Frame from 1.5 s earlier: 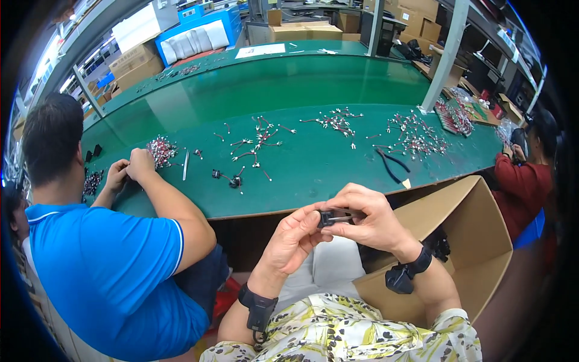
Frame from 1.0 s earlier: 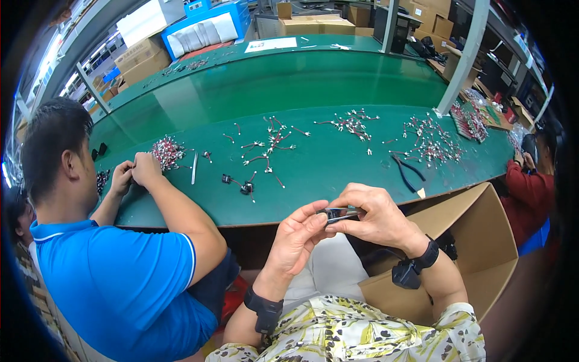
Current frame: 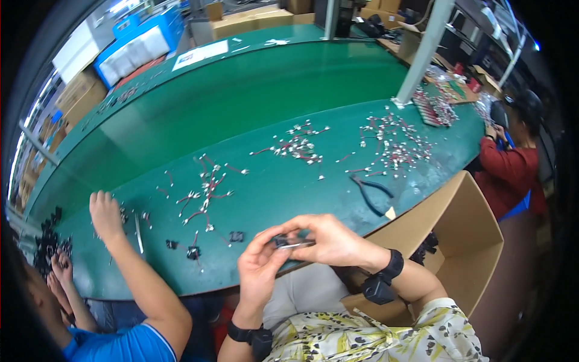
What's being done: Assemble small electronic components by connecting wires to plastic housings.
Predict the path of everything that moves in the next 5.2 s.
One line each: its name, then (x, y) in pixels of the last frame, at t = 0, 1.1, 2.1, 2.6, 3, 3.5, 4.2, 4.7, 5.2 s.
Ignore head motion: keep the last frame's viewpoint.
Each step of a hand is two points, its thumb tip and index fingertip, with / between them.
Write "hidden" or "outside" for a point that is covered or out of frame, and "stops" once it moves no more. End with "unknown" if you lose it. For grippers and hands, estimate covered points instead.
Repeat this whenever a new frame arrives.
metal tweezers: (297, 243) (339, 228) (337, 255) (341, 282) (334, 287) (337, 280) (331, 275) (328, 268) (308, 275)
black plastic housing: (281, 242) (297, 246) (296, 253) (301, 263) (305, 269) (305, 272) (315, 275) (305, 271) (294, 274)
red wire with connector: hidden (328, 230) (324, 257) (317, 266) (319, 269) (319, 275) (314, 288) (310, 290) (304, 287)
left hand: (288, 249)/(280, 226) (305, 255)/(295, 233) (303, 263)/(294, 241) (293, 270)/(305, 249) (303, 278)/(309, 254) (304, 280)/(311, 258) (301, 270)/(311, 261) (304, 278)/(307, 261) (299, 281)/(299, 263)
right hand: (292, 251)/(282, 231) (322, 239)/(320, 237) (319, 262)/(316, 255) (329, 264)/(320, 266) (326, 271)/(321, 268) (321, 278)/(313, 266) (323, 281)/(314, 265) (323, 277)/(316, 258) (320, 276)/(314, 268)

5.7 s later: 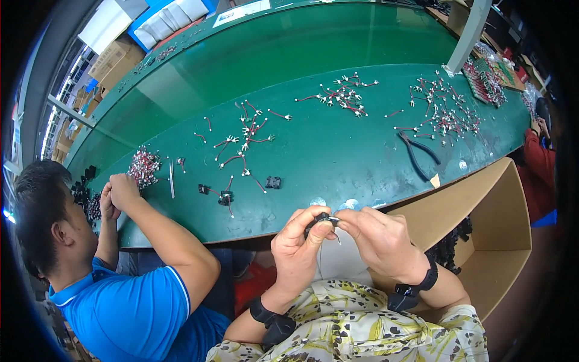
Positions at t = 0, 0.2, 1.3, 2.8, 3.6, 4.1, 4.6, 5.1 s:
metal tweezers: (336, 220) (334, 212) (335, 212) outside (341, 257) (311, 218) (251, 173) (318, 219)
black plastic housing: (321, 219) (320, 210) (325, 212) (228, 192) stops
black plastic housing: hidden hidden hidden hidden (300, 229) (298, 240) (264, 225) (284, 213)
red wire with connector: (336, 234) (337, 224) (333, 224) hidden (238, 201) stops
red wire with connector: (256, 181) (256, 181) (256, 181) (256, 181) (256, 181) (256, 181) (246, 163) (319, 219)
left hand: (328, 225)/(327, 208) (325, 216)/(323, 200) (331, 220)/(328, 203) (254, 215)/(230, 188) (292, 229)/(294, 189) (286, 242)/(302, 226) (259, 234)/(265, 216) (289, 224)/(276, 202)
right hand: (346, 224)/(343, 215) (341, 216)/(340, 207) (344, 216)/(342, 207) outside (331, 269)/(319, 249) (296, 234)/(297, 227) (258, 178)/(262, 171) (313, 227)/(312, 217)

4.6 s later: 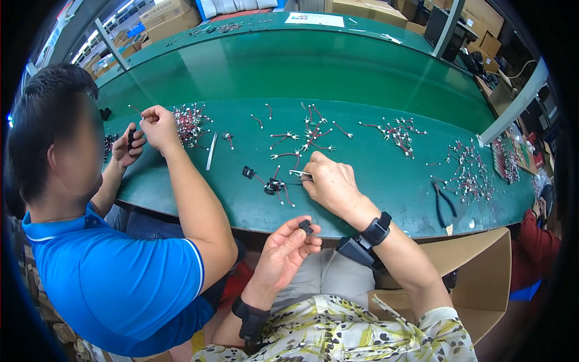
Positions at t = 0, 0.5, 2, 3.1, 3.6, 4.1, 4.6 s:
metal tweezers: (300, 174) (362, 233) (376, 266) (368, 255) (378, 239) (381, 243) (380, 237)
black plastic housing: (306, 226) (335, 220) (362, 245) (359, 238) (354, 236) (364, 241) (359, 236)
red wire with connector: (298, 163) (363, 233) (373, 250) hidden (351, 256) (363, 263) (364, 258)
left hand: (300, 233)/(309, 218) (336, 231)/(330, 207) (356, 255)/(363, 235) (357, 248)/(364, 227) (348, 239)/(358, 222) (363, 248)/(367, 230) (358, 244)/(364, 222)
right hand: (305, 180)/(311, 175) (357, 239)/(357, 230) (382, 252)/(377, 246) (370, 246)/(372, 240) (371, 253)/(374, 234) (374, 246)/(374, 242) (385, 242)/(386, 233)

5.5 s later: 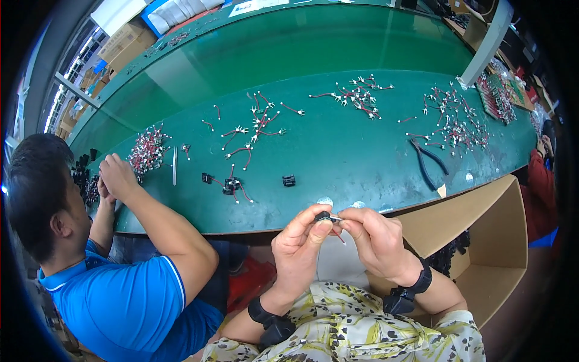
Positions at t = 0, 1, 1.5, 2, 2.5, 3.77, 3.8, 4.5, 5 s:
metal tweezers: (337, 219) (335, 219) (345, 208) (342, 215) (338, 216) (348, 195) (350, 195) (340, 205) (342, 183)
black plastic housing: (289, 181) (289, 181) (289, 181) (289, 181) (289, 181) (330, 206) (331, 207) (319, 214) (305, 194)
black plastic housing: (323, 217) (328, 220) (320, 205) (329, 216) (313, 212) (215, 190) stops
red wire with connector: (339, 235) (335, 234) (333, 219) (327, 230) hidden (227, 190) stops
left hand: (327, 225)/(327, 205) (331, 226)/(330, 209) (322, 216)/(316, 193) (327, 225)/(328, 206) (310, 219)/(304, 200) (326, 219)/(318, 194) (326, 219)/(319, 195) (301, 207)/(322, 195) (309, 200)/(306, 182)
right hand: (343, 224)/(343, 216) (346, 223)/(345, 216) (346, 215)/(343, 203) (343, 222)/(342, 211) (337, 229)/(338, 210) (338, 206)/(332, 198) (339, 205)/(333, 199) (328, 221)/(318, 197) (334, 187)/(328, 176)

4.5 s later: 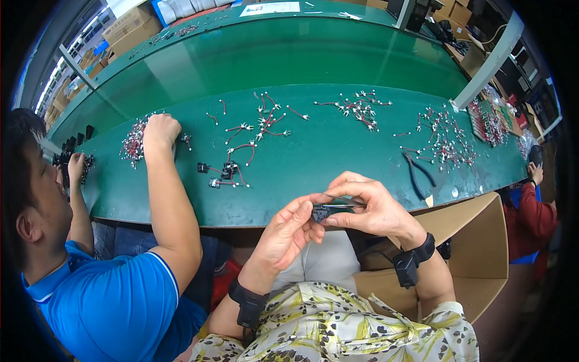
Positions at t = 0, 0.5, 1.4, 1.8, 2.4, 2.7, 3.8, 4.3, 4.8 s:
metal tweezers: (342, 205) (343, 186) (365, 194) (365, 207) (348, 248) (344, 251) (355, 232) (353, 233) (356, 218)
black plastic housing: (320, 213) (308, 194) (318, 193) (319, 208) (326, 225) (330, 227) (336, 232) stops
red wire with connector: hidden (330, 197) (357, 193) (347, 212) (344, 228) (346, 227) (368, 231) (351, 241) (337, 254)
left hand: (304, 205)/(323, 195) (311, 200)/(309, 182) (328, 203)/(318, 182) (326, 217)/(321, 194) (318, 232)/(332, 209) (327, 238)/(336, 214) (328, 237)/(339, 214) (327, 223)/(337, 220) (331, 233)/(338, 217)
right hand: (330, 219)/(322, 197) (335, 189)/(330, 179) (355, 198)/(355, 190) (344, 220)/(342, 214) (355, 234)/(348, 225) (358, 238)/(351, 226) (345, 243)/(341, 217) (349, 235)/(343, 217) (349, 237)/(346, 215)

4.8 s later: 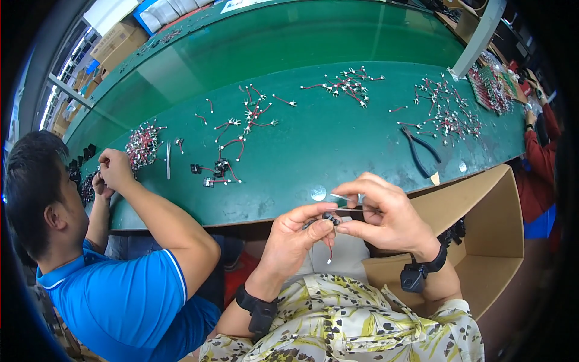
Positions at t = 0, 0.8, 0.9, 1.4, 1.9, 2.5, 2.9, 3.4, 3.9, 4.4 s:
metal tweezers: (350, 205) (329, 222) (327, 219) (351, 204) (331, 215) (345, 190) (338, 209) (305, 218) stops
black plastic housing: (329, 219) (312, 224) (310, 221) (302, 213) (320, 217) (245, 178) (224, 164) stops
red wire with connector: (330, 246) (335, 238) (337, 231) (329, 222) (336, 223) (257, 166) (236, 152) stops
left hand: (326, 223)/(333, 205) (326, 233)/(320, 211) (324, 229)/(320, 209) (320, 218)/(307, 196) (328, 221)/(321, 206) (244, 183)/(236, 169) (268, 193)/(300, 179) (285, 206)/(313, 194) (272, 193)/(297, 187) (289, 225)/(306, 205)
right hand: (344, 226)/(339, 202) (348, 226)/(338, 215) (344, 223)/(336, 212) (345, 212)/(342, 199) (342, 217)/(338, 208) (343, 197)/(342, 185) (327, 220)/(322, 198) (312, 223)/(298, 203) (306, 219)/(300, 198) (305, 233)/(293, 214)

